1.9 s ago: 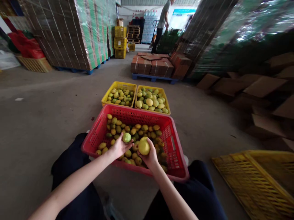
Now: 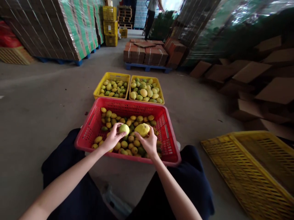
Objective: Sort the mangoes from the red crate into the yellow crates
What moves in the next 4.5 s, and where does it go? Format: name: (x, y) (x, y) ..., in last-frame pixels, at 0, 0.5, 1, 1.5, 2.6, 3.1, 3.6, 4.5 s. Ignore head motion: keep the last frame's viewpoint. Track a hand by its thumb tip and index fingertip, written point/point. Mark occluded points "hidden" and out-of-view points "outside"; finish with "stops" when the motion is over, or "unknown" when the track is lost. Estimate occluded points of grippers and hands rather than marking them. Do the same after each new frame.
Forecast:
small green mango: (124, 130) (128, 132) (125, 125) (120, 133) (117, 134) (119, 141) (117, 98) hidden
large yellow mango: (142, 130) (141, 131) (140, 132) (140, 136) (142, 138) (143, 135) (144, 137) (143, 105)
left hand: (126, 132)/(123, 126) (130, 139)/(126, 127) (120, 125)/(123, 122) (119, 126)/(125, 130) (117, 125)/(120, 130) (119, 133)/(121, 133) (112, 98)/(115, 101) (96, 127)/(97, 120)
right hand: (137, 133)/(144, 127) (135, 136)/(145, 127) (143, 131)/(141, 128) (143, 130)/(139, 129) (146, 129)/(139, 130) (149, 129)/(143, 127) (150, 130)/(145, 130) (143, 100)/(146, 98)

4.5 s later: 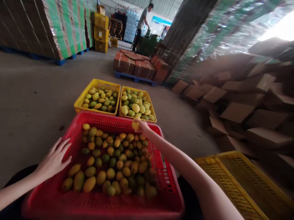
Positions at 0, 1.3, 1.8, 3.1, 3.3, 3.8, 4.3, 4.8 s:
large bumpy yellow mango: hidden hidden (138, 153) (159, 169) (141, 177) outside outside outside
small yellow mango: hidden hidden hidden (97, 147) (104, 154) (109, 203) outside outside
left hand: (71, 156)/(73, 145) (69, 154)/(70, 148) (68, 154)/(69, 149) (105, 144)/(100, 145) (108, 144)/(105, 160) (116, 195)/(116, 193) outside/(104, 209) outside/(105, 218)
right hand: (137, 120)/(139, 116) (129, 166)/(126, 163) (137, 161)/(132, 152) (164, 160)/(155, 156) (138, 172)/(135, 165) (118, 210)/(118, 200) outside/(118, 215) outside/(130, 211)

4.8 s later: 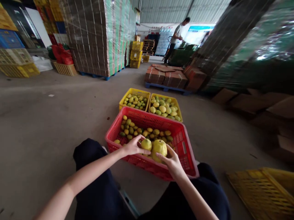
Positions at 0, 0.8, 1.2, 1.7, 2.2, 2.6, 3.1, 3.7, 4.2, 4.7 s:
large bumpy yellow mango: (159, 150) (163, 140) (167, 135) (163, 139) (164, 136) (166, 134) (161, 137) (160, 140) (161, 141) (160, 143)
small yellow mango: (146, 145) (151, 132) (154, 132) (152, 133) (153, 133) (155, 130) (149, 132) (143, 135) stops
left hand: (151, 154)/(146, 141) (154, 139)/(150, 129) (156, 139)/(157, 128) (152, 127)/(153, 132) (154, 130)/(152, 133) (155, 138)/(155, 127) (149, 126)/(151, 126) (142, 128)/(143, 130) (142, 129)/(143, 131) (142, 131)/(144, 133)
right hand: (155, 153)/(158, 143) (158, 144)/(163, 133) (162, 137)/(168, 129) (168, 133)/(160, 133) unknown

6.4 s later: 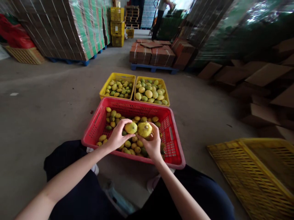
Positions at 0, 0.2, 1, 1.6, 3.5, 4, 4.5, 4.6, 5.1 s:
large bumpy yellow mango: (144, 130) (145, 131) (141, 125) (143, 131) (146, 133) (151, 130) (157, 90) (158, 84) hidden
left hand: (134, 135)/(131, 123) (135, 136)/(132, 124) (124, 121)/(127, 117) (132, 133)/(131, 124) (109, 98)/(108, 101) (102, 117)/(99, 111) stops
right hand: (138, 137)/(148, 124) (138, 137)/(147, 125) (148, 128)/(146, 122) (143, 129)/(142, 125) (149, 125)/(142, 127) (152, 124)/(150, 127) unknown

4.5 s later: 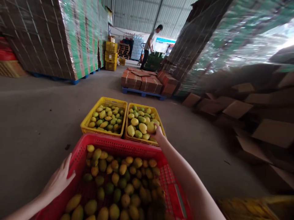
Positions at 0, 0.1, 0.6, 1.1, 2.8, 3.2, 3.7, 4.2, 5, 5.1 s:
large bumpy yellow mango: (151, 125) (151, 117) hidden hidden hidden hidden hidden hidden hidden hidden
smooth round yellow mango: hidden hidden hidden hidden outside (108, 203) outside outside outside outside
left hand: (73, 167)/(70, 152) (72, 167)/(70, 152) (73, 166)/(71, 151) (98, 196)/(97, 192) outside/(110, 218) (113, 205)/(108, 201) outside outside/(126, 210) outside/(116, 204) outside/(117, 207)

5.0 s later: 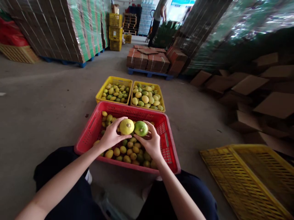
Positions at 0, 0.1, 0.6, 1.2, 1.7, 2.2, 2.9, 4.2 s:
dark green mango: (141, 128) (142, 128) (141, 131) (139, 131) (129, 134) (130, 132) (131, 135) (128, 128)
smooth round yellow mango: (126, 126) (127, 128) (125, 128) (119, 130) (121, 138) (124, 143) (147, 136) (144, 134)
left hand: (131, 135)/(128, 119) (132, 136)/(129, 120) (129, 131)/(129, 124) (116, 120)/(123, 125) (119, 128)/(124, 127) (123, 132)/(129, 126) (133, 144)/(132, 126) (131, 134)/(127, 123)
right hand: (135, 137)/(142, 122) (136, 136)/(143, 122) (136, 136)/(143, 124) (134, 132)/(138, 129) (127, 143)/(127, 128) (119, 150)/(125, 135) (140, 141)/(151, 128) (139, 139)/(146, 129)

